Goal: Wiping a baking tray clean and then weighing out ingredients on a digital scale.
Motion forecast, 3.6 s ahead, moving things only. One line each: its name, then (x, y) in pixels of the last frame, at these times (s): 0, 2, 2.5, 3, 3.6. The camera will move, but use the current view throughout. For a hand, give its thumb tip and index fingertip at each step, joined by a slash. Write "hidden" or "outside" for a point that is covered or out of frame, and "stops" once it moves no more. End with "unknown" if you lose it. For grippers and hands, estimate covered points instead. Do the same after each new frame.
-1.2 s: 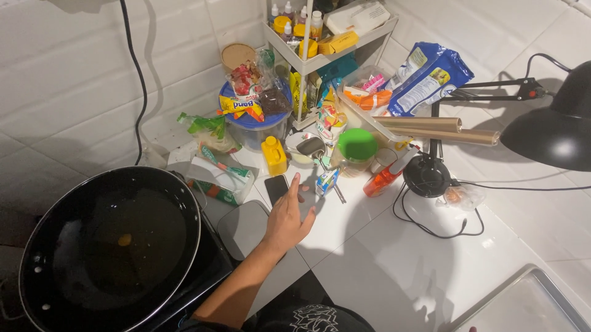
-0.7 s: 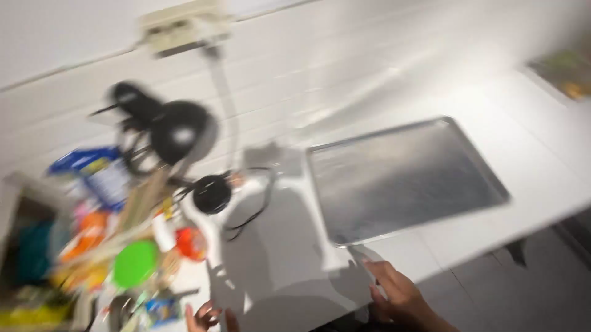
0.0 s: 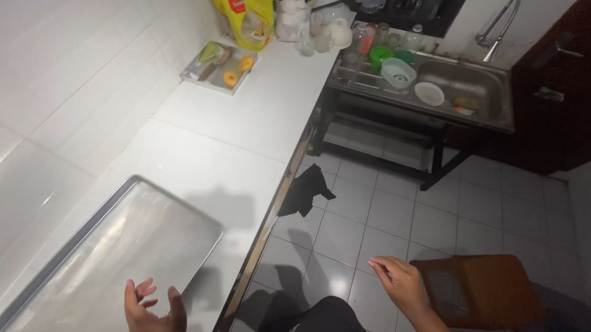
cream bowl: (339, 34) outside outside outside outside
right hand: (370, 265)/(370, 261) outside outside outside outside

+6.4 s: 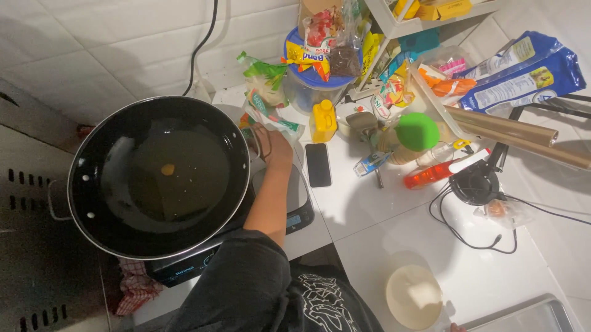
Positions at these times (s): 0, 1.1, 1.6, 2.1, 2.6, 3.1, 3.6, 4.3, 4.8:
white paper tissue: hidden hidden hidden hidden hidden hidden hidden (284, 126) outside
left hand: (275, 137)/(270, 140) (266, 121)/(260, 125) (242, 141)/(235, 136) (271, 143)/(266, 137) (281, 143)/(281, 133) (289, 149)/(290, 147) (282, 145)/(286, 150) (321, 121)/(321, 121) (453, 263)/(444, 256)

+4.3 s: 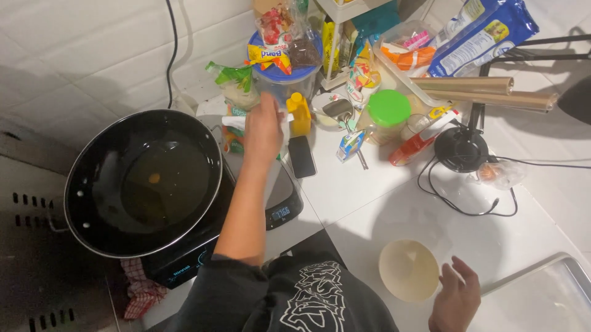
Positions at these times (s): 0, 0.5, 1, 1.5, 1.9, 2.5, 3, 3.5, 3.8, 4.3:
cream bowl: (408, 270) (408, 270) (402, 276) (424, 299) (422, 306) (446, 296) (457, 288) (452, 257) (437, 261) (428, 245)
white paper tissue: (242, 122) (470, 297) (492, 315) (405, 289) (414, 297) (456, 306) (453, 282) (473, 276) (460, 264) hidden
left hand: (277, 112)/(275, 112) (416, 225)/(407, 219) (382, 258)/(386, 249) (429, 271)/(437, 271) (430, 280)/(445, 281) (433, 284)/(464, 264) (449, 293)/(478, 254) (442, 267)/(461, 213) (426, 250)/(441, 223) (419, 277)/(443, 214)
right hand: (448, 268)/(453, 258) (461, 288)/(459, 288) (472, 331)/(478, 328) (398, 282)/(400, 274) (410, 293)/(403, 290) (443, 329)/(434, 325) (464, 280)/(458, 282) (483, 279)/(478, 276) (461, 266)/(450, 276) (407, 250)/(403, 244)

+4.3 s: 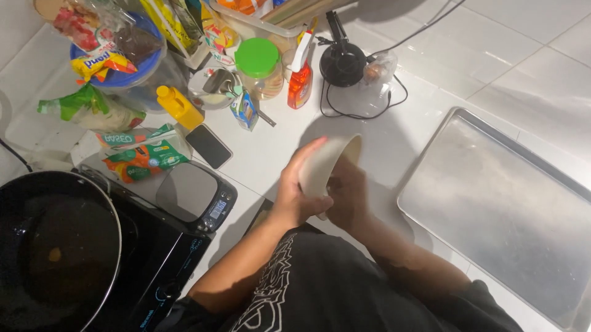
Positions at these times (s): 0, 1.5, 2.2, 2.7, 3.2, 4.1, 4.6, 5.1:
cream bowl: (328, 172) (179, 259) (161, 270) (213, 207) (316, 144) stops
white paper tissue: hidden (196, 177) hidden hidden hidden (360, 184) (370, 197) (370, 197)
black digital kitchen scale: (196, 196) (196, 196) (212, 202) (305, 161) (311, 169) stops
blue flour bag: outside outside outside outside outside outside outside (342, 21)
left hand: (332, 202)/(325, 139) (171, 276)/(161, 241) (145, 295)/(148, 250) (189, 220)/(201, 199) (293, 144)/(295, 150) (267, 22)/(265, 10) outside unknown
right hand: (323, 184)/(317, 181) (208, 170)/(190, 173) (201, 211)/(181, 184) (296, 173)/(304, 125) (332, 201)/(335, 181) (352, 204)/(348, 188) (355, 206)/(366, 192) (345, 133)/(384, 103)

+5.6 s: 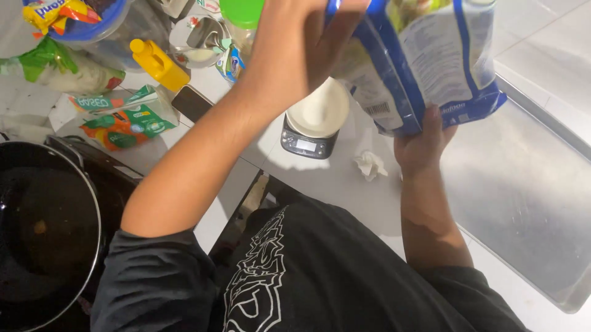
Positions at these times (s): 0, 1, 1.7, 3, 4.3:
blue flour bag: (420, 63) (370, 99) (370, 91) (374, 100) (378, 107)
left hand: outside/(322, 20) (243, 258)/(251, 264) (243, 255)/(249, 262) (241, 251)/(244, 258) (240, 249)/(246, 255)
right hand: (433, 107)/(453, 75) (405, 110)/(418, 94) (402, 104)/(411, 90) (418, 115)/(423, 107) (416, 126)/(421, 118)

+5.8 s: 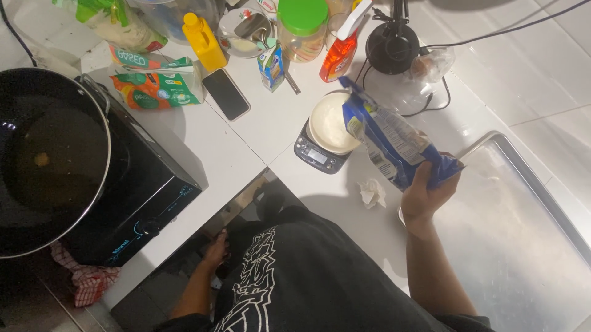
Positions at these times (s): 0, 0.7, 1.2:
blue flour bag: (395, 136) (442, 124) (340, 127)
left hand: (224, 231)/(227, 238) (261, 216)/(261, 216) (344, 180)/(326, 153)
right hand: (428, 163)/(430, 163) (452, 161)/(430, 152) (352, 169)/(343, 149)

